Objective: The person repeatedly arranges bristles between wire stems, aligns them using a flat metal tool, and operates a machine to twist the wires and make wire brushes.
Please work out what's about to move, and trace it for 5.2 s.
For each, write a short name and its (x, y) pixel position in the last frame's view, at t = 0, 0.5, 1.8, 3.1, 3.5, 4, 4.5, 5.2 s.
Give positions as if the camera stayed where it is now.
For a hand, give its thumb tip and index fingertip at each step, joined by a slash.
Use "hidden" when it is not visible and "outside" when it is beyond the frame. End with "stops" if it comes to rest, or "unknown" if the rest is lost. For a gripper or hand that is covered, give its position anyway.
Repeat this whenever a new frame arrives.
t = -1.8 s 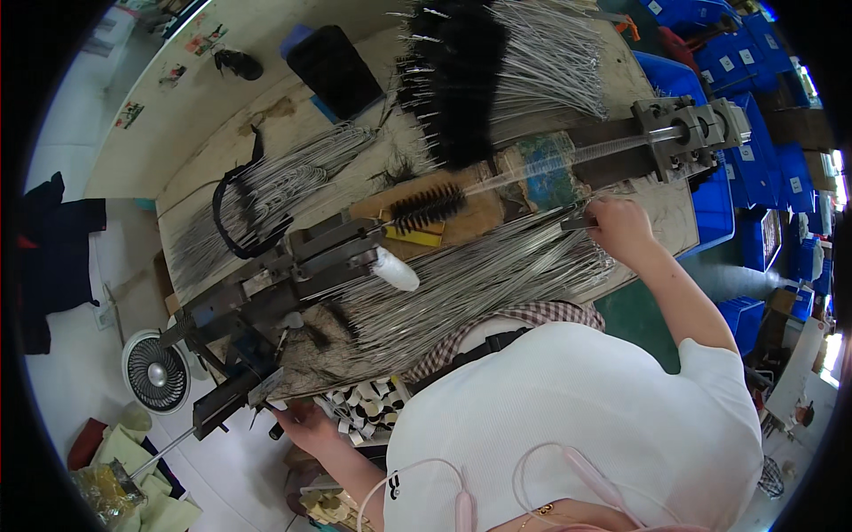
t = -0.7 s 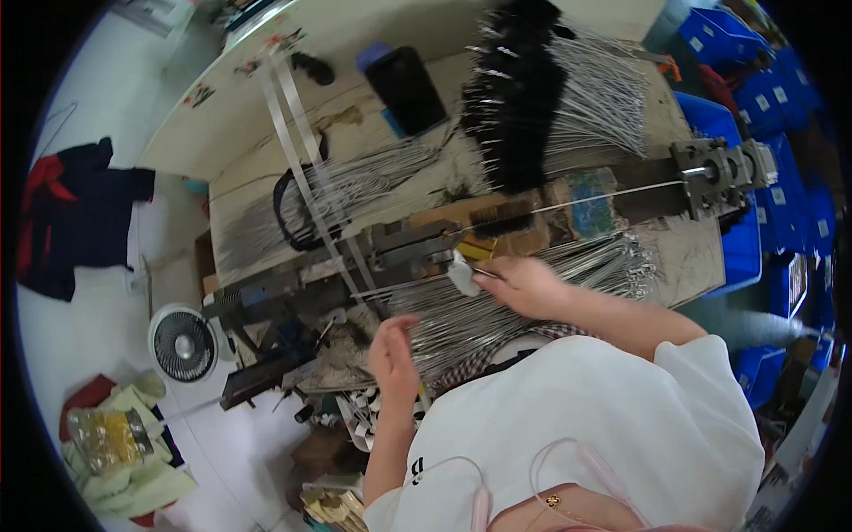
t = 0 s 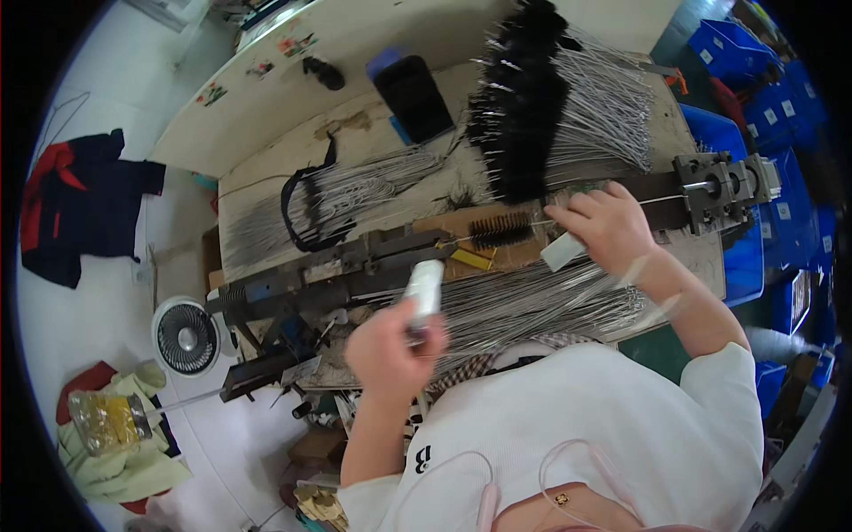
flat metal tool: (562, 251) (706, 108) (443, 274) (556, 156) (483, 228) (490, 202) (502, 217) (504, 256)
yellow bristle tray: (473, 255) (473, 255) (473, 255) (479, 210) (454, 215) (451, 235) stops
white wrapped lever handle: (423, 290) (429, 282) (420, 280) (458, 282) stops
wire brush stem: (586, 303) (542, 218) (597, 208) (570, 211) stops
bunch of black bristles: hidden hidden hidden (460, 267) (468, 243) (445, 250) (452, 240) (449, 241)
left hand: (433, 318)/(410, 300) (449, 304)/(442, 302) (449, 291)/(435, 267) (458, 278)/(474, 297) (463, 243)/(484, 255) (391, 252)/(455, 235) (397, 249)/(461, 232) (395, 242)/(452, 231)
right hand: (579, 231)/(556, 213) (677, 105)/(666, 85) (461, 258)/(442, 246) (533, 201)/(521, 191) (515, 207)/(496, 188) (512, 215)/(491, 202) (527, 228)/(510, 218) (529, 235)/(511, 219)

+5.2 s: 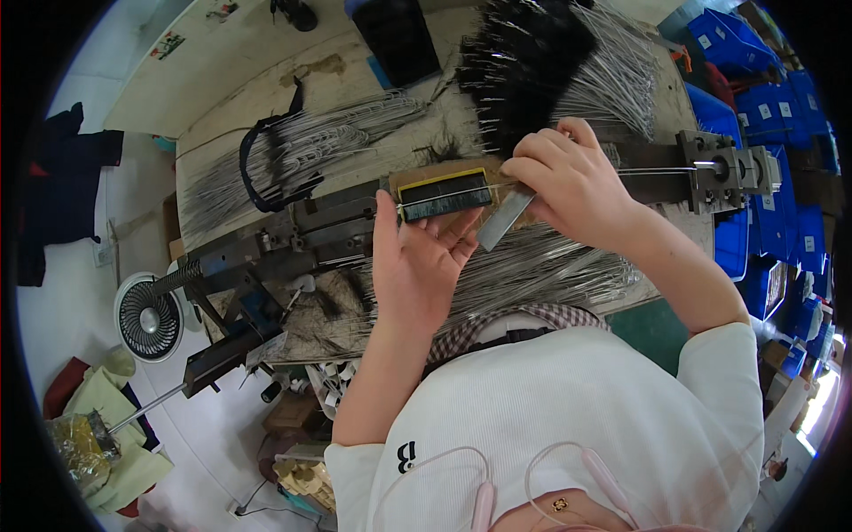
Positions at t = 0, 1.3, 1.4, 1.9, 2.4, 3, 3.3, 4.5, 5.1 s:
flat metal tool: (505, 218) (612, 230) (614, 228) (544, 226) (439, 227) (557, 217) (608, 113) (419, 242) (440, 291)
yellow bristle tray: (445, 188) (458, 208) stops
white wrapped lever handle: (446, 244) (446, 244) (446, 244) (446, 244) (431, 234) (386, 263) (343, 277) (406, 258) (407, 246)
wire brush stem: (506, 184) (506, 184) (506, 184) (506, 184) (506, 184) (551, 183) (603, 63) hidden hidden
wire brush stem: hidden hidden hidden (765, 234) (317, 79) (140, 202) (89, 273) (552, 190) (509, 194)
bunch of black bristles: (445, 197) (500, 185) (500, 185) (500, 185) (500, 185) (491, 190) (568, 31) hidden hidden
black machine crank handle: (270, 392) (256, 407) (249, 411) (272, 393) stops
left hand: (376, 196)/(445, 186) (251, 382)/(262, 376) (243, 394)/(254, 389) (476, 291)/(483, 268) (365, 283)/(384, 262) (358, 299)/(337, 292) (296, 309)/(300, 296) (393, 269)/(385, 250) (440, 252)/(412, 221)
right hand: (534, 196)/(518, 176) (626, 239)/(629, 228) (622, 240)/(627, 228) unknown

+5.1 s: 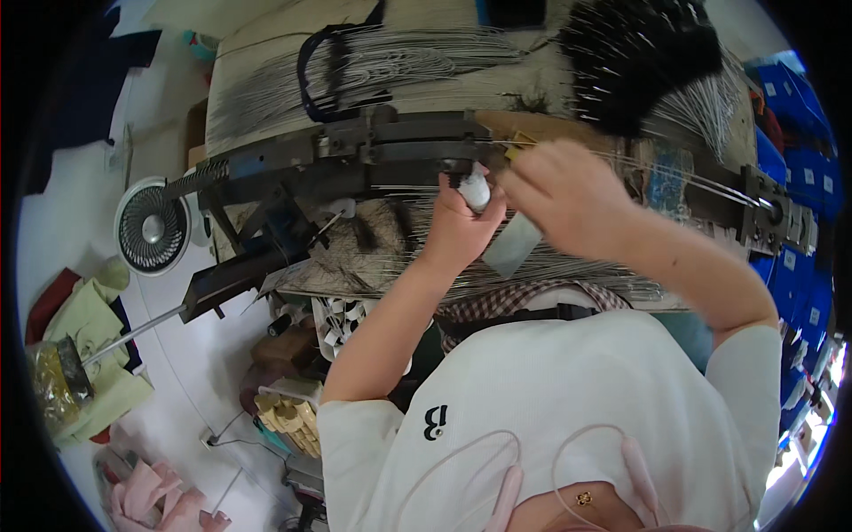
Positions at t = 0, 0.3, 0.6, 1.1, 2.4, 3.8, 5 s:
flat metal tool: (513, 245) (520, 241) (567, 183) (735, 140) (590, 137) (590, 183) (656, 225)
yellow bristle tray: (518, 145) (518, 145) (544, 157) (659, 139) (547, 144) (555, 137) (574, 170)
white wrapped lever handle: (474, 189) (478, 183) (492, 196) stops
bunch of black bristles: hidden hidden hidden (460, 187) (544, 148) (552, 145) (602, 153)
black machine crank handle: (280, 325) (280, 325) (280, 325) (280, 325) (280, 325) (280, 325) (259, 337)
left hand: (501, 204)/(479, 165) (496, 211)/(470, 175) (317, 236)/(339, 229) (463, 208)/(478, 216) (473, 136)/(554, 140) (483, 121)/(551, 133) (257, 302)/(271, 300)
right hand: (521, 205)/(500, 179) (535, 218)/(504, 189) (586, 182)/(574, 144) (701, 164)/(689, 134) (615, 165)/(605, 148) (619, 173)/(616, 149) (670, 242)/(669, 226)

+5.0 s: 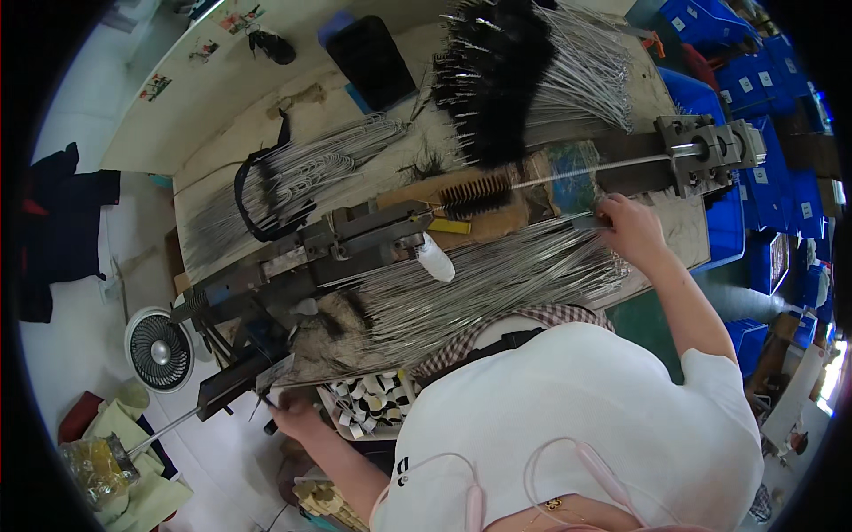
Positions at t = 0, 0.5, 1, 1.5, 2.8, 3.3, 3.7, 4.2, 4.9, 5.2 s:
flat metal tool: (590, 222) (691, 199) (503, 218) (585, 171) (502, 290) (410, 242) (421, 270) (484, 278) (535, 99) (466, 159)
yellow bristle tray: (450, 225) (450, 225) (450, 225) (450, 225) (450, 225) (450, 225) (450, 225) (450, 225) (467, 145) (444, 168)
white wrapped lever handle: (434, 258) (434, 258) (434, 258) (456, 246) hidden (427, 270) (391, 261) (388, 268) stops
wire brush stem: hidden (597, 216) (375, 123) (633, 304) (602, 187) (521, 188) (501, 194) (470, 196) stops
bunch of black bristles: hidden hidden hidden hidden hidden hidden hidden hidden (532, 214) (449, 197)
left hand: (264, 397)/(276, 393) (400, 321)/(366, 287) (415, 308)/(424, 299) (497, 277)/(504, 244) (429, 263)/(424, 255) (414, 261)/(413, 239) (421, 256)/(398, 237) (350, 297)/(365, 297) (526, 230)/(528, 248) (451, 207)/(473, 215)
right hand: (609, 231)/(603, 217) (669, 208)/(674, 192) (522, 226)/(505, 212) (554, 165)/(542, 161) (521, 250)/(487, 227) (430, 223)/(410, 215) (428, 236)/(405, 217) (475, 261)/(441, 238) (519, 152)/(503, 139) (490, 160)/(470, 138)

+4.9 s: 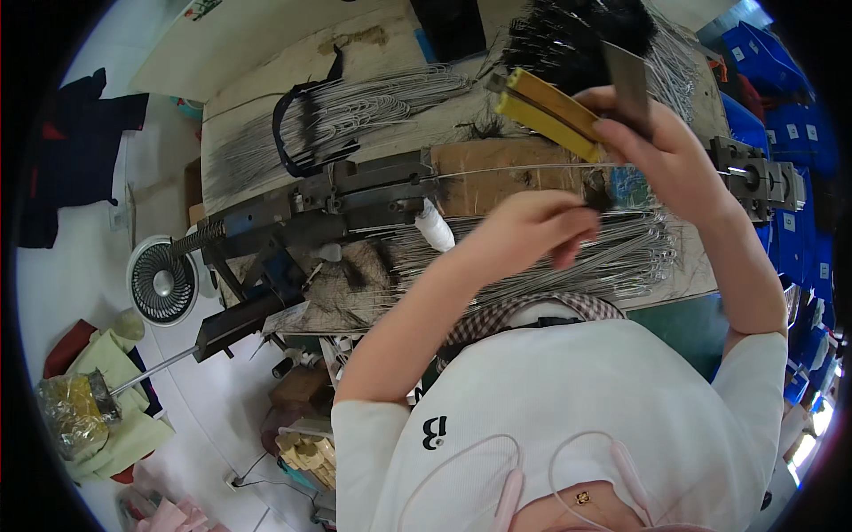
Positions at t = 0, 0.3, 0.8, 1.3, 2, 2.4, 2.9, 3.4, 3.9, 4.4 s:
flat metal tool: (628, 88) (543, 129) (539, 139) (539, 157) (543, 152) (544, 195) (636, 208) (640, 228) (664, 225) (818, 233)
yellow bristle tray: (550, 114) (517, 132) (499, 167) (499, 165) (502, 161) (503, 158) (506, 181) (514, 183) stops
bunch of black bristles: (596, 199) (516, 164) (490, 177) (492, 172) (500, 170) (501, 168) (546, 164) stops
left hand: (590, 215)/(585, 233) (516, 173)/(535, 187) (427, 167)/(500, 168) (421, 175)/(503, 163) (424, 169)/(501, 162) (434, 159)/(505, 159) (484, 187)/(499, 190) (274, 346)/(284, 334) (289, 332)/(299, 320) (477, 259)/(480, 242)
right hand: (603, 135)/(588, 118) (567, 136)/(550, 109) (565, 146)/(552, 132) (568, 172)/(553, 159) (573, 172)/(554, 156) (574, 177)/(570, 162) (639, 217)/(621, 197) (652, 241)/(658, 222) (658, 223)/(661, 214) (769, 219)/(759, 194)

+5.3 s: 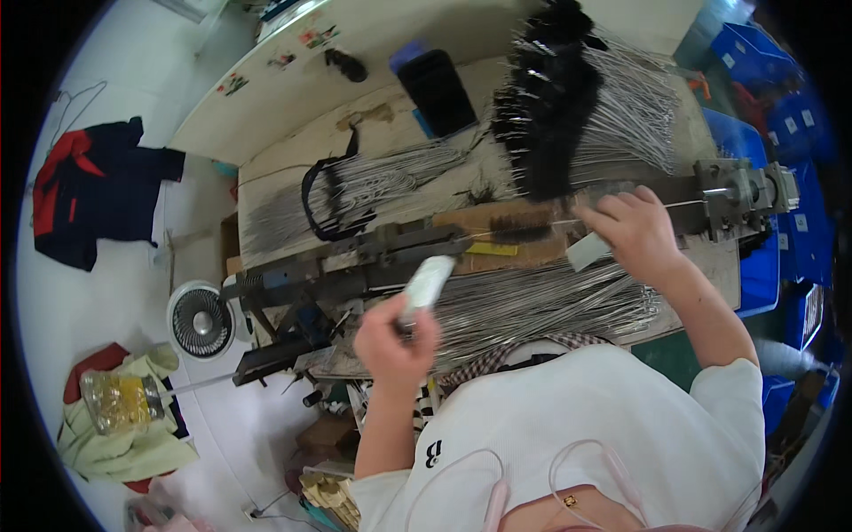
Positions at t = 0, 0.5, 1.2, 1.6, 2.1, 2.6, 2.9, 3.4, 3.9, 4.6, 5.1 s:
flat metal tool: (587, 250) (734, 119) (780, 103) (735, 133) (515, 313) (455, 260) (457, 272) (497, 312) (537, 269) (513, 215) hidden
yellow bristle tray: (491, 247) (491, 247) (491, 247) (491, 247) (491, 247) (491, 247) (491, 247) (491, 247) (518, 294) (494, 233) (474, 232)
white wrapped lever handle: (426, 286) (438, 272) (438, 272) (438, 272) (449, 281) (460, 290) (434, 277) (436, 286) (436, 286) hidden hidden
wire brush stem: hidden (588, 225) (595, 244) (593, 248) (586, 227) (553, 219) (547, 223) (505, 228) stops
bunch of black bristles: hidden hidden hidden hidden hidden hidden hidden hidden (368, 319) (475, 238) (468, 242)
left hand: (424, 309)/(399, 299) (484, 289)/(475, 289) (547, 271)/(533, 270) (523, 277)/(514, 275) (459, 279)/(454, 270) (453, 279)/(454, 256) (469, 285)/(445, 260) (429, 298)/(430, 295) (363, 320)/(379, 321) (459, 243)/(492, 259) (410, 248)/(474, 234)
right hand: (609, 230)/(584, 211) (713, 113)/(706, 91) (718, 64)/(684, 25) (691, 129)/(681, 91) (530, 280)/(521, 265) (475, 248)/(456, 238) (469, 246)/(457, 237) (501, 288)/(468, 267) (538, 267)/(533, 257) (525, 219)/(513, 209) (524, 262)/(500, 252)

